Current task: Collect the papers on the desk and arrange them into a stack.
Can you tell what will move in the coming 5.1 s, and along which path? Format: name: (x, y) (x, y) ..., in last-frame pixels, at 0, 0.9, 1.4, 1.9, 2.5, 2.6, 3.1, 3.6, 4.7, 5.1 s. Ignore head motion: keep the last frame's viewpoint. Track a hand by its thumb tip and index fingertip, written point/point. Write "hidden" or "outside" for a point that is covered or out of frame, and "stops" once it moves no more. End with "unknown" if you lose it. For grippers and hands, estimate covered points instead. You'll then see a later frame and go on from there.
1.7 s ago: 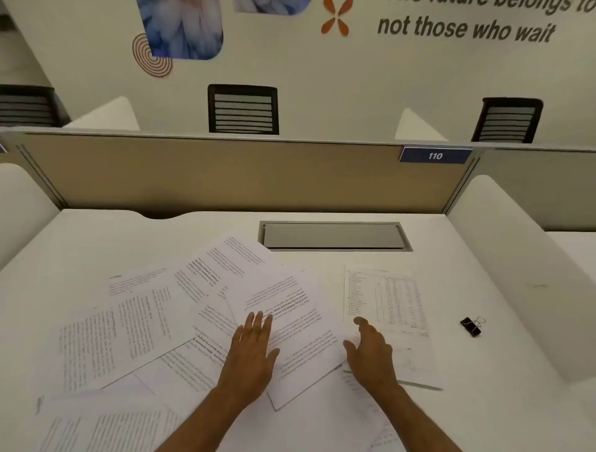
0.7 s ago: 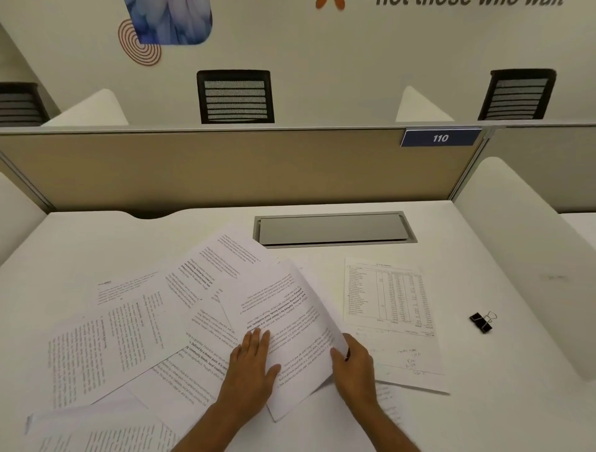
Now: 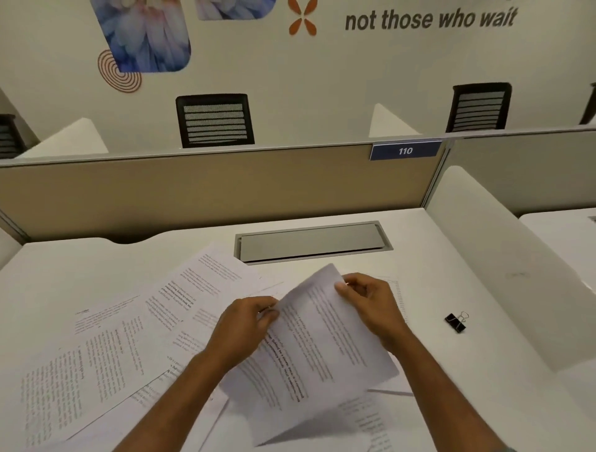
printed sheet with bold paragraph: (309, 354) (295, 337) (305, 340) (313, 343) (261, 398) (247, 395) (201, 409) (205, 411) (271, 334) (286, 365)
sheet with large table of figures: (396, 312) (372, 327) (370, 313) (364, 316) hidden hidden hidden hidden hidden hidden
blank white sheet: hidden hidden hidden hidden hidden hidden (286, 388) (286, 402) (353, 321) hidden
left hand: (278, 307)/(285, 310) (263, 332)/(263, 329) (265, 334)/(269, 331) (277, 345)/(282, 336) (246, 413)/(248, 393) (225, 409)/(227, 391) (176, 428)/(178, 413) (178, 426)/(178, 413) (250, 352)/(251, 332) (256, 372)/(256, 354)
right hand: (338, 283)/(334, 284) (389, 353)/(408, 333) (391, 356)/(388, 340) (363, 375)/(362, 356) (295, 398)/(289, 388) (293, 392)/(288, 388) (286, 396)/(318, 362) (277, 382)/(296, 373) (367, 301)/(360, 297) (325, 324)/(318, 321)

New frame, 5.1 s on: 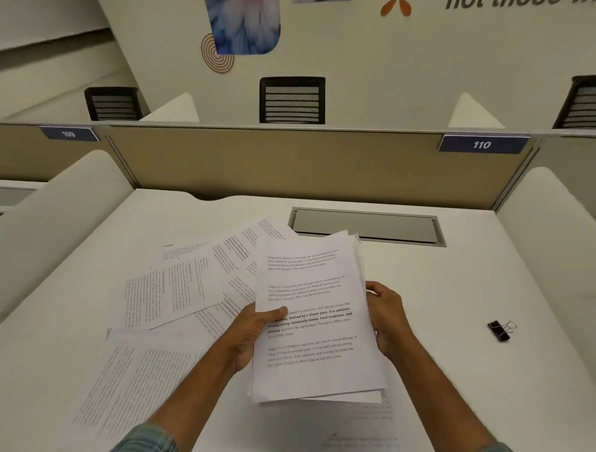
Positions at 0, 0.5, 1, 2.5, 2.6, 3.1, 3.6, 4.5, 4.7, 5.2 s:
printed sheet with bold paragraph: (314, 317) (212, 320) (246, 351) (255, 347) (258, 349) (307, 347) (269, 337) (243, 323) (241, 319) (294, 318)
blank white sheet: (279, 422) (279, 422) (276, 382) hidden hidden hidden hidden hidden hidden hidden
printed letter sheet: (368, 421) (368, 421) (368, 421) (366, 392) (398, 371) (360, 323) hidden hidden hidden hidden
sheet with small table: (299, 269) (299, 269) (299, 269) (299, 269) (299, 269) (299, 269) (299, 269) (304, 274) (316, 286) (348, 275)
left hand: (289, 314)/(291, 302) (206, 340)/(217, 327) (228, 345)/(234, 337) (231, 353)/(237, 340) (233, 356)/(242, 342) (271, 340)/(278, 330) (247, 342)/(246, 328) (217, 334)/(221, 323) (220, 329)/(227, 322) (266, 323)/(271, 312)
right hand: (355, 291)/(349, 288) (318, 393)/(343, 353) (326, 377)/(333, 375) (405, 403)/(404, 393) (444, 394)/(442, 384) (364, 352)/(362, 344) (337, 324)/(344, 325) (335, 319)/(340, 313) (341, 328)/(345, 320) (359, 350)/(369, 336)

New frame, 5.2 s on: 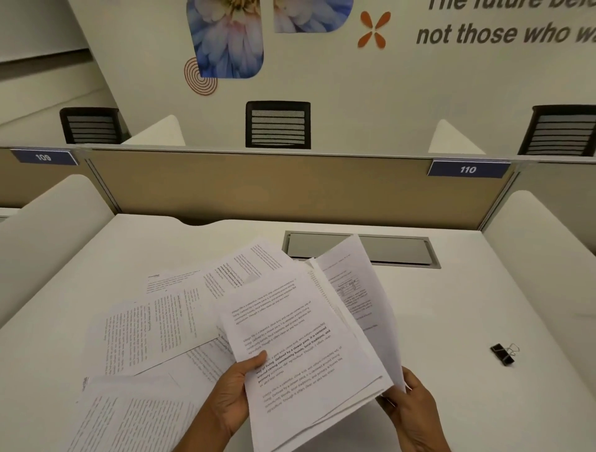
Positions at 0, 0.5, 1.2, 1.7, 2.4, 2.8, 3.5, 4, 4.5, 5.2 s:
printed sheet with bold paragraph: (300, 354) (312, 361) (265, 384) (245, 415) (210, 395) (198, 355) (200, 354) (211, 324) (192, 356) (91, 371)
sheet with small table: (359, 308) (366, 312) (330, 337) hidden hidden hidden hidden hidden hidden hidden
printed sheet with bold paragraph: hidden hidden hidden hidden (237, 324) (237, 324) (230, 312) (240, 317) hidden hidden
left hand: (270, 361)/(274, 348) (285, 375)/(284, 354) (237, 416)/(247, 381) (215, 415)/(228, 391) (175, 416)/(190, 394) (170, 378)/(177, 362) (172, 375)/(177, 360) (177, 337)/(189, 325) (164, 369)/(179, 356) (59, 394)/(77, 376)
right hand: (371, 387)/(380, 370) (373, 428)/(365, 383) (332, 348)/(316, 362) (264, 385)/(262, 370) (226, 369)/(230, 362) (264, 331)/(296, 304) (264, 341)/(268, 331) (292, 298)/(288, 295) (221, 314)/(221, 335) (185, 421)/(208, 367)

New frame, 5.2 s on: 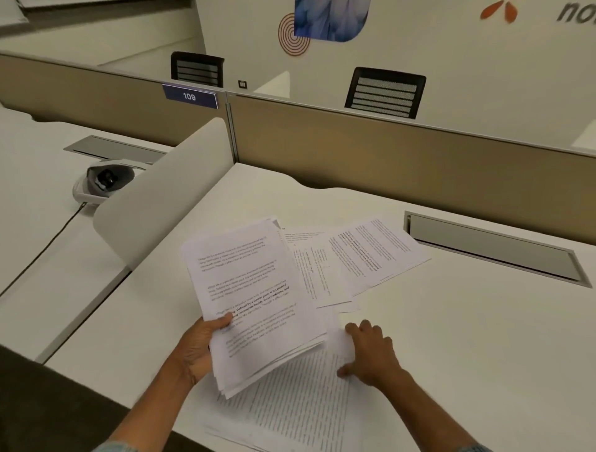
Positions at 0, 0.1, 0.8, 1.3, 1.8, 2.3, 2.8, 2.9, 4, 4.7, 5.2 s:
printed sheet with bold paragraph: (253, 303) (258, 306) (296, 320) (357, 327) (352, 328) (295, 300) (257, 283) (257, 284) (256, 287) (259, 289) (280, 299)
densely printed sheet: (293, 396) (293, 396) (391, 322) (438, 301) (429, 300) hidden hidden hidden hidden hidden hidden
printed sheet with several paragraphs: (312, 275) (312, 275) (312, 275) (312, 275) (312, 275) (312, 275) (312, 275) (312, 275) (312, 275) (313, 252) (346, 292)
left hand: (232, 316)/(240, 304) (237, 323)/(245, 312) (278, 335)/(281, 321) (347, 346)/(342, 327) (327, 349)/(328, 322) (273, 310)/(278, 296) (240, 294)/(244, 284) (240, 294)/(243, 284) (239, 296)/(241, 288) (240, 298)/(243, 289) (258, 291)/(262, 286)
right hand: (334, 370)/(348, 327) (335, 371)/(348, 334) (427, 351)/(426, 346) (439, 371)/(436, 360) (395, 317)/(384, 318) (348, 289)/(343, 296) (333, 286)/(352, 280) (327, 286)/(351, 281) (320, 306)/(341, 284) (322, 284)/(323, 287) (362, 295)/(353, 291)

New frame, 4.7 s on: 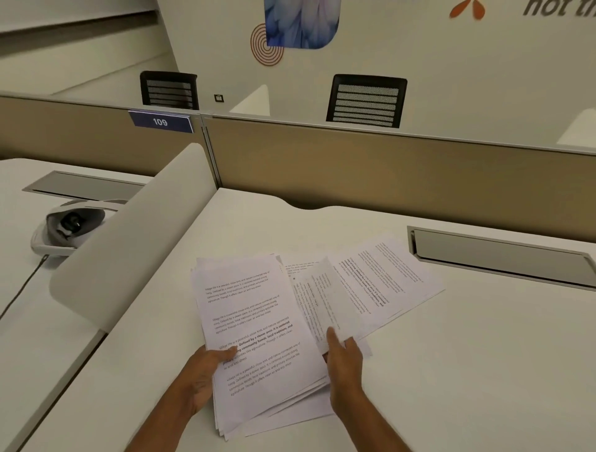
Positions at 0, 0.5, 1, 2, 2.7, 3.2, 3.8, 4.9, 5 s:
printed sheet with bold paragraph: (258, 340) (286, 359) (330, 368) (306, 357) (337, 308) (343, 310) (343, 310) (372, 331) (380, 344)
printed sheet with several paragraphs: (321, 308) (364, 364) hidden hidden hidden hidden hidden hidden hidden
printed sheet with bold paragraph: (377, 278) (377, 278) (377, 278) (377, 278) (390, 276) (389, 274) (386, 274) (448, 324) (446, 316)
left hand: (237, 356)/(240, 342) (259, 354)/(262, 344) (298, 357)/(302, 348) (288, 370)/(289, 351) (320, 319)/(321, 310) (323, 320)/(323, 311) (322, 318)/(323, 311) (350, 336)/(347, 320) (355, 343)/(351, 327)
right hand: (331, 329)/(332, 329) (379, 341)/(369, 336) (394, 325)/(364, 335) (409, 335)/(411, 338) (409, 295)/(441, 278) (407, 291)/(434, 276) (405, 282)/(424, 279) (470, 316)/(455, 309) (460, 322)/(446, 317)

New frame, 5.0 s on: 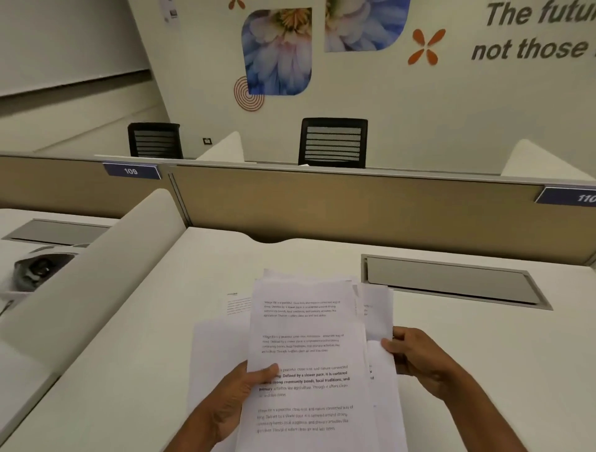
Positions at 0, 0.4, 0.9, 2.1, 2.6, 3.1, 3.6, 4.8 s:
printed sheet with bold paragraph: (307, 371) (296, 393) (219, 375) (223, 378) (213, 382) (233, 387) (243, 377) (213, 345)
blank white sheet: (219, 354) (219, 354) (219, 354) (287, 364) (302, 366) (315, 370) (316, 361) hidden
left hand: (280, 371)/(283, 356) (271, 404)/(272, 390) (195, 388)/(201, 380) (195, 390)/(196, 384) (189, 401)/(199, 386) (201, 378)/(208, 374) (211, 383)/(216, 364) (190, 366)/(199, 349)
right hand: (384, 344)/(374, 340) (336, 342)/(318, 361) (294, 377)/(317, 358) (264, 364)/(284, 361) (292, 377)/(286, 369) (293, 377)/(289, 370) (284, 358)/(280, 367) (281, 369)/(304, 334)

